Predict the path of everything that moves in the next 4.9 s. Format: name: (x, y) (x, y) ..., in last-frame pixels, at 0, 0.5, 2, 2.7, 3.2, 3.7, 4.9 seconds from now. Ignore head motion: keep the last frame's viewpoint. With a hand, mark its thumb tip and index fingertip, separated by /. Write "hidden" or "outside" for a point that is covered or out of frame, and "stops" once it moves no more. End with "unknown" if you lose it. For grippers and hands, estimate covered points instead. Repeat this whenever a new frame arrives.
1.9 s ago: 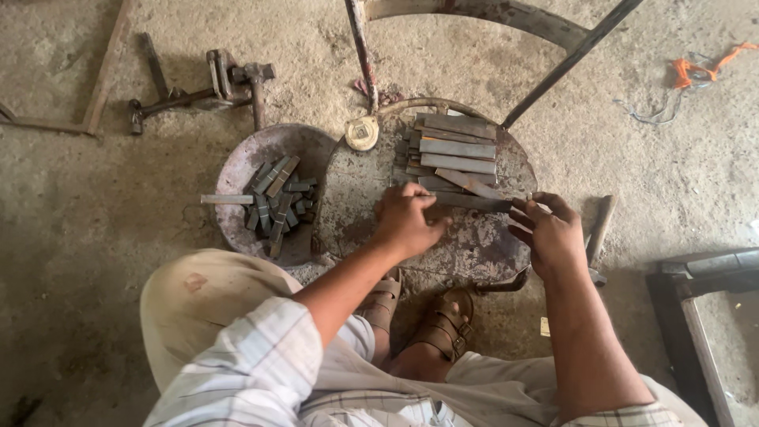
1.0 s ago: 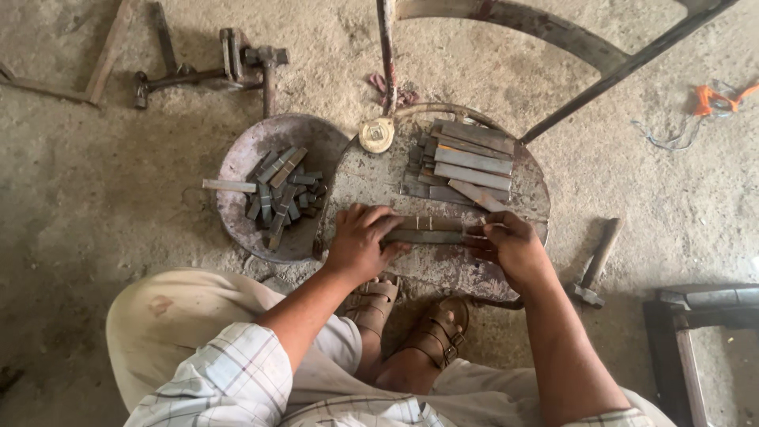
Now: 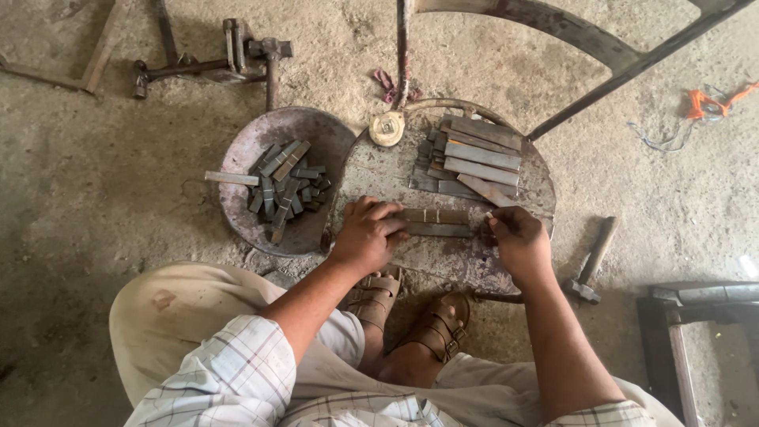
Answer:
small white chalk piece: (490, 215) (479, 223) (442, 221) hidden hidden hidden hidden
right hand: (493, 222)/(491, 217) (481, 229)/(481, 221) (439, 230)/(441, 225) (438, 263)/(441, 264) (450, 229)/(452, 226) (451, 242)/(453, 244) (436, 261)/(431, 230)

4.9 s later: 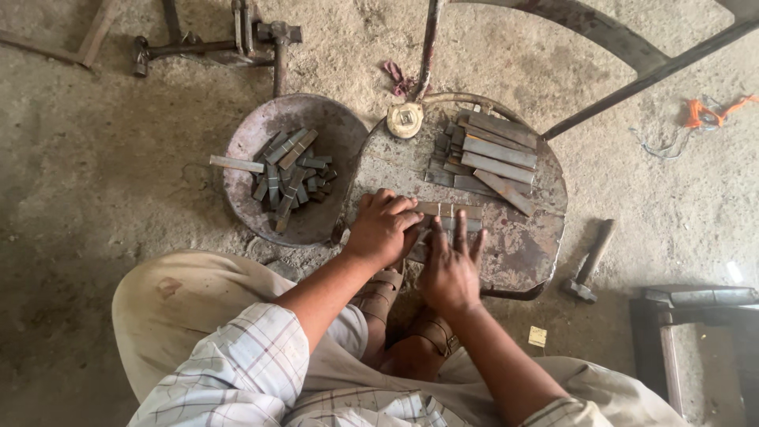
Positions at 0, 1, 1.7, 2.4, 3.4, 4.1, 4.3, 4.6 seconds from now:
dark grey flat metal strip: (442, 223) (437, 222) (434, 222) (444, 222) (441, 220) (440, 219) (428, 227) (304, 149)
brown metal strip with white marks: (445, 210) (437, 209) (437, 206) (448, 207) (458, 206) (460, 211) stops
small white chalk piece: hidden (452, 212) (455, 247) (458, 285) hidden hidden hidden hidden
left hand: (420, 227)/(418, 216) (421, 230)/(418, 221) (423, 229)/(420, 221) (423, 229)/(420, 218) (424, 227)/(423, 216) (423, 231)/(424, 212) (413, 228)/(410, 222) (303, 165)/(291, 147)
right hand: (441, 256)/(437, 225) (460, 222)/(455, 208) (452, 222)/(447, 215) (454, 279)/(451, 279) (467, 261)/(461, 261) (496, 213)/(492, 209) (517, 208)/(510, 204) (559, 208)/(557, 200)

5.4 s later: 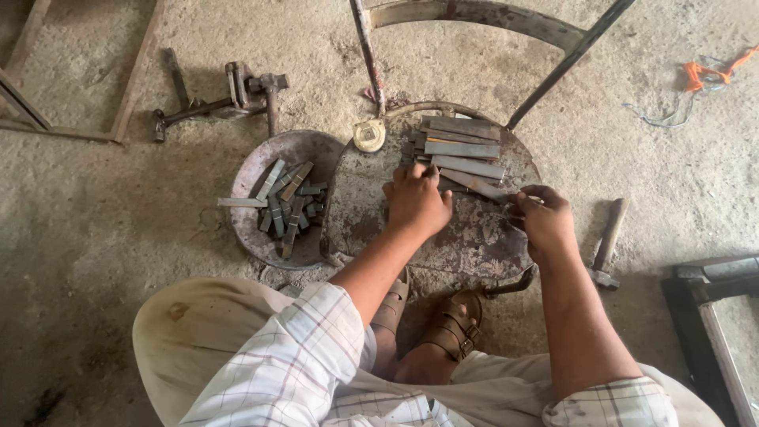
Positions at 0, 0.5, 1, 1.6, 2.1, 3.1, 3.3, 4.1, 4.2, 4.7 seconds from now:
rusty grey flat metal strip: (473, 184) (447, 201) (405, 214) (405, 215) (404, 216) (397, 219) (403, 219) (394, 219) (395, 219) (403, 217)
brown metal strip with white marks: (402, 207) (402, 207) (402, 207) (388, 199) (387, 201) (384, 203) (385, 204) (384, 204) (385, 204) (396, 200)
small white chalk piece: (517, 196) (492, 201) (467, 206) (457, 202) (449, 206) hidden hidden hidden hidden hidden
left hand: (447, 195)/(431, 172) (416, 227)/(407, 217) (380, 231)/(368, 212) (377, 228)/(379, 223) (377, 229)/(379, 223) (379, 231)/(379, 225) (377, 229)/(380, 223) (380, 231)/(380, 224) (380, 230)/(381, 223) (382, 230)/(384, 219)
right hand: (522, 195)/(519, 191) (500, 201)/(492, 199) (458, 206)/(452, 204) (455, 203)/(454, 201) (450, 206)/(451, 203) (418, 214)/(413, 214) (433, 246)/(431, 250) (411, 217)/(405, 212) (411, 217)/(405, 214) (425, 222)/(420, 217)

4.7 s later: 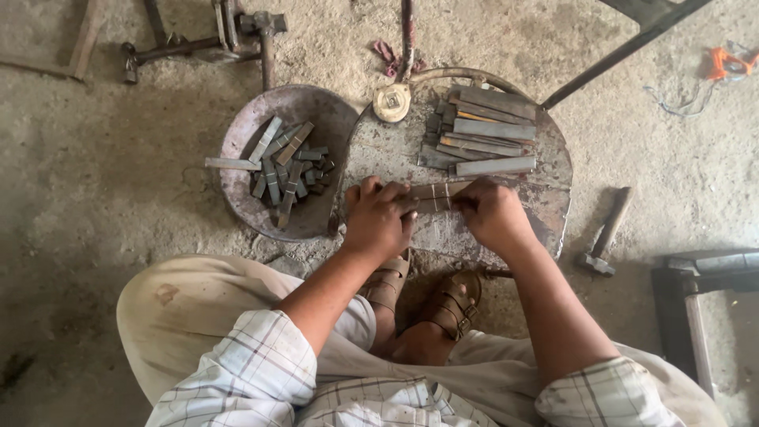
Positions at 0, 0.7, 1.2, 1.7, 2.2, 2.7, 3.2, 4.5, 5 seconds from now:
rusty grey flat metal strip: (438, 205) (437, 204) (440, 201) (357, 156) (304, 131) stops
light grey flat metal strip: (496, 166) (496, 166) (496, 166) (496, 166) (506, 174) (469, 192) (432, 210) (434, 210) (429, 213)
brown metal strip with white marks: (439, 190) (443, 187) (445, 190) (470, 198) (470, 198) (470, 198) (470, 198) (430, 199) (428, 201)
small white chalk piece: hidden (465, 271) (486, 190) hidden hidden hidden hidden (481, 206) hidden
left hand: (412, 218)/(415, 206) (413, 217)/(416, 204) (416, 216)/(418, 201) (342, 176)/(337, 168) (456, 213)/(444, 186) (437, 231)/(430, 216) (407, 235)/(395, 213) (403, 223)/(402, 218) (401, 223)/(402, 220)
right hand: (459, 211)/(453, 206) (464, 251)/(460, 252) (489, 194)/(483, 192) (544, 175)/(536, 171) (543, 178)/(543, 172) (522, 192)/(517, 192) (478, 219)/(476, 214) (483, 208)/(482, 203) (446, 211)/(444, 204)

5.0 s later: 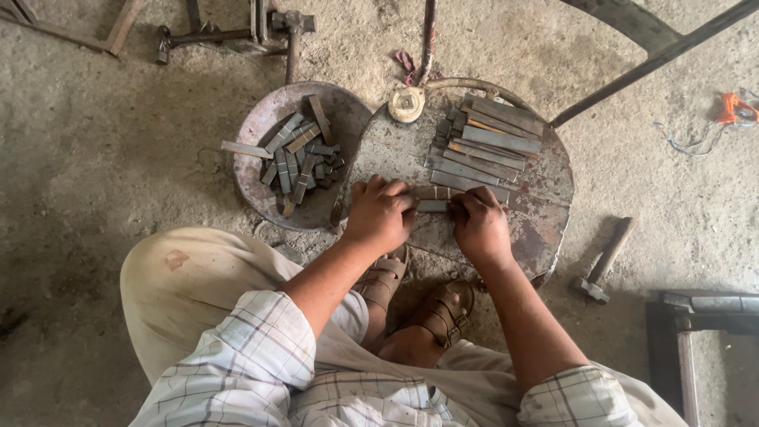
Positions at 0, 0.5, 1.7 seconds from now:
right hand: (455, 205)/(454, 199) (458, 205)/(454, 200) (453, 214)/(445, 211)

